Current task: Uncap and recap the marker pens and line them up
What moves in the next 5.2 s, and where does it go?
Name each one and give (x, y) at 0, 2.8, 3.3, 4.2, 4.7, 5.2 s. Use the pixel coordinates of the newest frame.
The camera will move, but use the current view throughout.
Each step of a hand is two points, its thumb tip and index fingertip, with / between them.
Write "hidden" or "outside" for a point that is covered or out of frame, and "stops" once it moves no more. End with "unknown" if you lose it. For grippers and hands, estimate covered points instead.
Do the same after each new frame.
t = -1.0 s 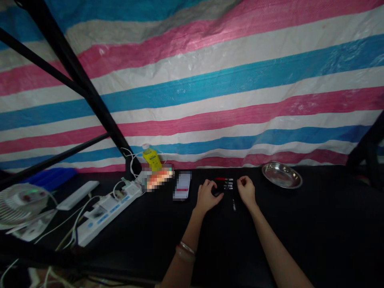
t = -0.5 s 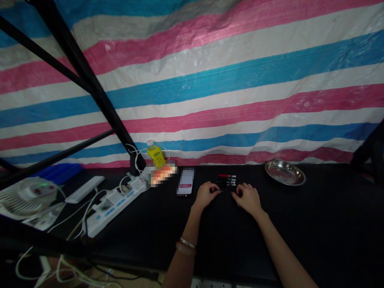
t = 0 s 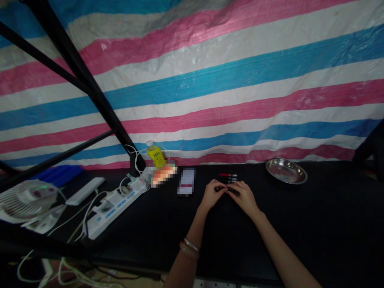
black marker pen: (227, 189) (224, 187) (224, 187) (219, 173) (226, 184) (227, 181)
left hand: (227, 189)/(227, 188) (221, 185)/(215, 184) (220, 181)/(215, 182) (218, 175)/(220, 177) (226, 185)/(224, 182) (226, 183)/(223, 179)

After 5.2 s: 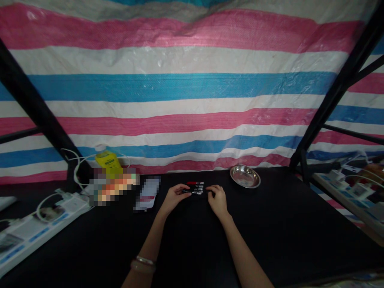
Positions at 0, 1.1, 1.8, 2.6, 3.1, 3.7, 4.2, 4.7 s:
left hand: (192, 195)/(190, 189) (188, 194)/(186, 189) (186, 190)/(186, 190) (194, 190)/(198, 181) (193, 190)/(191, 190) (195, 194)/(194, 192) stops
right hand: (210, 193)/(205, 190) (206, 195)/(203, 190) (203, 194)/(202, 192) (201, 192)/(201, 191) (211, 186)/(208, 188) (210, 192)/(204, 189) (208, 192)/(205, 188) (210, 190)/(208, 188)

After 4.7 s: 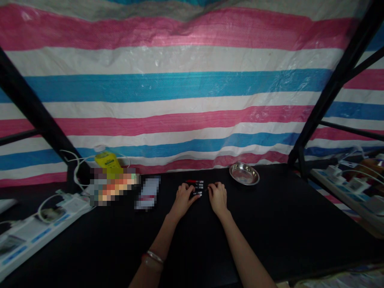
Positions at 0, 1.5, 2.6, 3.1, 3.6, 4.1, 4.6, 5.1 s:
black marker pen: (196, 188) (207, 179) (192, 188) (192, 189) (196, 191) (195, 191) stops
left hand: (199, 195)/(196, 192) (195, 188)/(192, 174) (192, 190)/(193, 187) (191, 191)/(193, 188) (203, 195)/(204, 191) (205, 196)/(206, 195) (206, 199)/(207, 192) (196, 195)/(196, 187)

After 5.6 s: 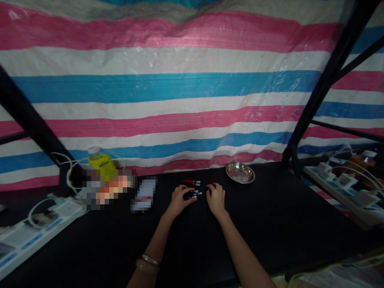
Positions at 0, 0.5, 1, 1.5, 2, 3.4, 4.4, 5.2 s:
left hand: (195, 199)/(195, 189) (199, 200)/(197, 190) (195, 192)/(192, 185) (188, 189)/(186, 184) (186, 187)/(181, 175) (187, 186)/(184, 179) (184, 190)/(187, 187) (183, 191)/(188, 189)
right hand: (210, 191)/(206, 186) (204, 191)/(206, 185) (205, 187)/(204, 183) (200, 187)/(199, 184) (198, 184)/(199, 183) (200, 185)/(198, 183) (212, 184)/(207, 184) (210, 185)/(208, 183)

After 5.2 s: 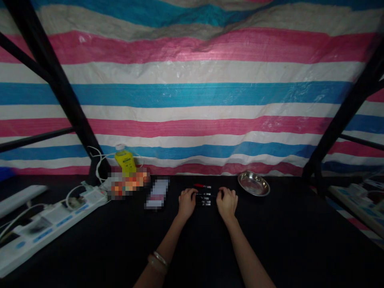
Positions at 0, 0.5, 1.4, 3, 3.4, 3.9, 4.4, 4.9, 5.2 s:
red marker pen: (202, 186) (202, 186) (202, 186) (202, 192) (204, 192) (206, 194) (203, 192) (200, 191) (199, 191)
left hand: (194, 194)/(198, 192) (194, 194)/(199, 192) (196, 195)/(199, 193) (201, 194)/(201, 187) (200, 193)/(202, 187) (202, 194)/(205, 189) (201, 193)/(205, 187) (199, 192)/(204, 184) (196, 192)/(203, 186)

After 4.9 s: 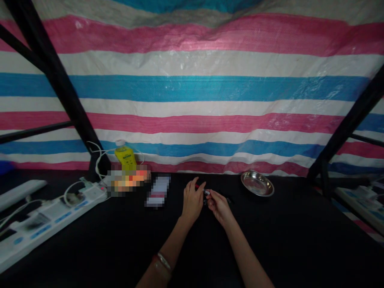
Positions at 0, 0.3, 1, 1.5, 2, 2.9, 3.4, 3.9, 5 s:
left hand: (200, 191)/(206, 183) (198, 191)/(205, 184) (198, 187)/(198, 186) (200, 190)/(202, 188) (205, 193)/(207, 188) (219, 208)/(222, 206) (205, 192)/(208, 191) (187, 186)/(189, 185) (184, 183)/(184, 183)
right hand: (210, 191)/(208, 191) (209, 190)/(207, 191) (224, 186)/(222, 188) (224, 191)/(221, 192) (223, 191)/(220, 191) (229, 195)/(227, 191) (228, 196)/(225, 192) (224, 196)/(224, 191) (230, 191)/(228, 187)

